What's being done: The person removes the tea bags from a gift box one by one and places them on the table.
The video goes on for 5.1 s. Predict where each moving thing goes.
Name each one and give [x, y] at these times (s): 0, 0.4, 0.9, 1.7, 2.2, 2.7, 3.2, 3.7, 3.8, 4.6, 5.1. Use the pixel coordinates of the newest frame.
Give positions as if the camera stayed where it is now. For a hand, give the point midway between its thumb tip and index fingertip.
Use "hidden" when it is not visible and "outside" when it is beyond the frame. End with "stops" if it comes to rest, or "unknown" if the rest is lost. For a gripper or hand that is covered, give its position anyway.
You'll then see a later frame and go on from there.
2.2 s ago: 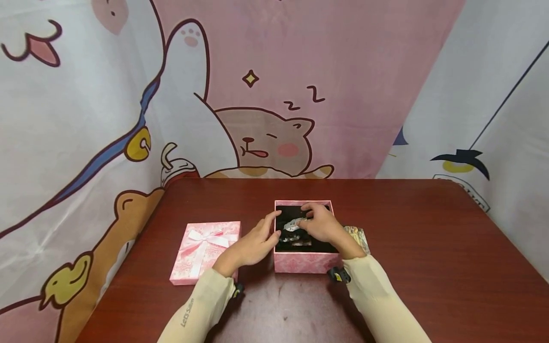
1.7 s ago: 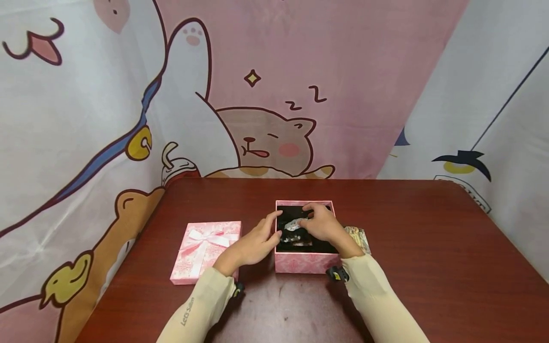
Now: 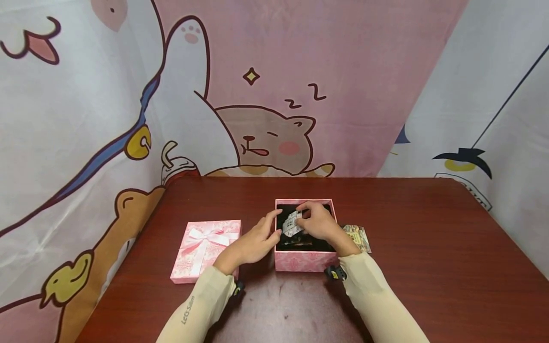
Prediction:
white and black tea bag packet: [293, 224] [293, 226] [296, 223] [301, 220] [307, 219] [312, 217] [323, 216] [332, 214] [335, 213] [352, 215] [360, 215]
right hand: [303, 218] [303, 221] [306, 219] [314, 217] [321, 214] [329, 211] [342, 210] [353, 207] [355, 207] [373, 210] [381, 209]

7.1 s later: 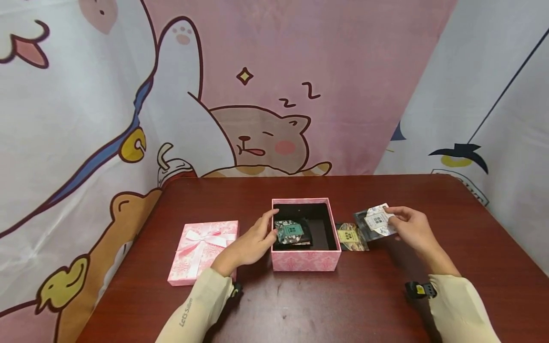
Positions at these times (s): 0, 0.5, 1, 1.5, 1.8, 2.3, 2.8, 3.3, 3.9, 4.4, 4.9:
white and black tea bag packet: [376, 222] [379, 225] [386, 225] [389, 227] [388, 232] stops
right hand: [395, 215] [397, 217] [404, 216] [406, 220] [406, 226] [411, 227] [400, 222] [347, 213] [306, 216] [302, 223] [303, 222]

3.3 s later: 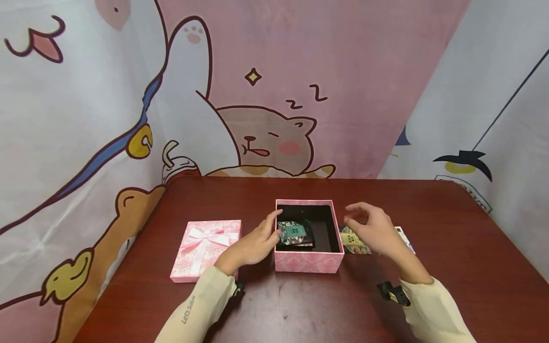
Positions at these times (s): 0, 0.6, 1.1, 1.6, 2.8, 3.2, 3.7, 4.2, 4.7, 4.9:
teal and black tea bag packet: [296, 232] [296, 232] [294, 233] [293, 232] [291, 227] [295, 225] [299, 223] [306, 221] [312, 220] [313, 220]
right hand: [351, 215] [309, 218] [305, 224] [306, 223] [305, 221] [311, 221] [315, 220] [324, 217] [331, 216] [332, 217]

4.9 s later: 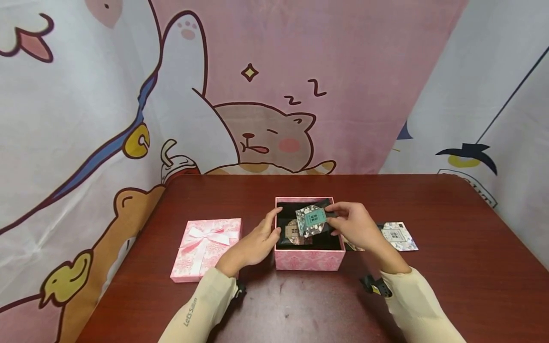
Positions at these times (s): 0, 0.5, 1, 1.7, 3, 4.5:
teal and black tea bag packet: [313, 218] [316, 218] [320, 218] [327, 219] [346, 217] [385, 221]
right hand: [333, 215] [335, 214] [339, 214] [349, 214] [369, 212] [411, 217]

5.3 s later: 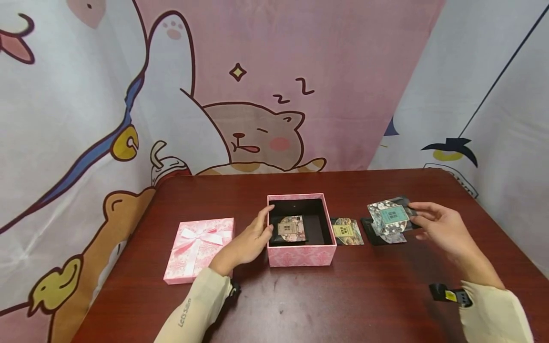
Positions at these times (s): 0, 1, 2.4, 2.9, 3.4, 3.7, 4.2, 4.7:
teal and black tea bag packet: [391, 215] [411, 218] [420, 223] [420, 225] [414, 226] stops
right hand: [416, 211] [436, 213] [449, 219] [450, 220] [448, 218] [447, 218] [426, 207] [409, 206]

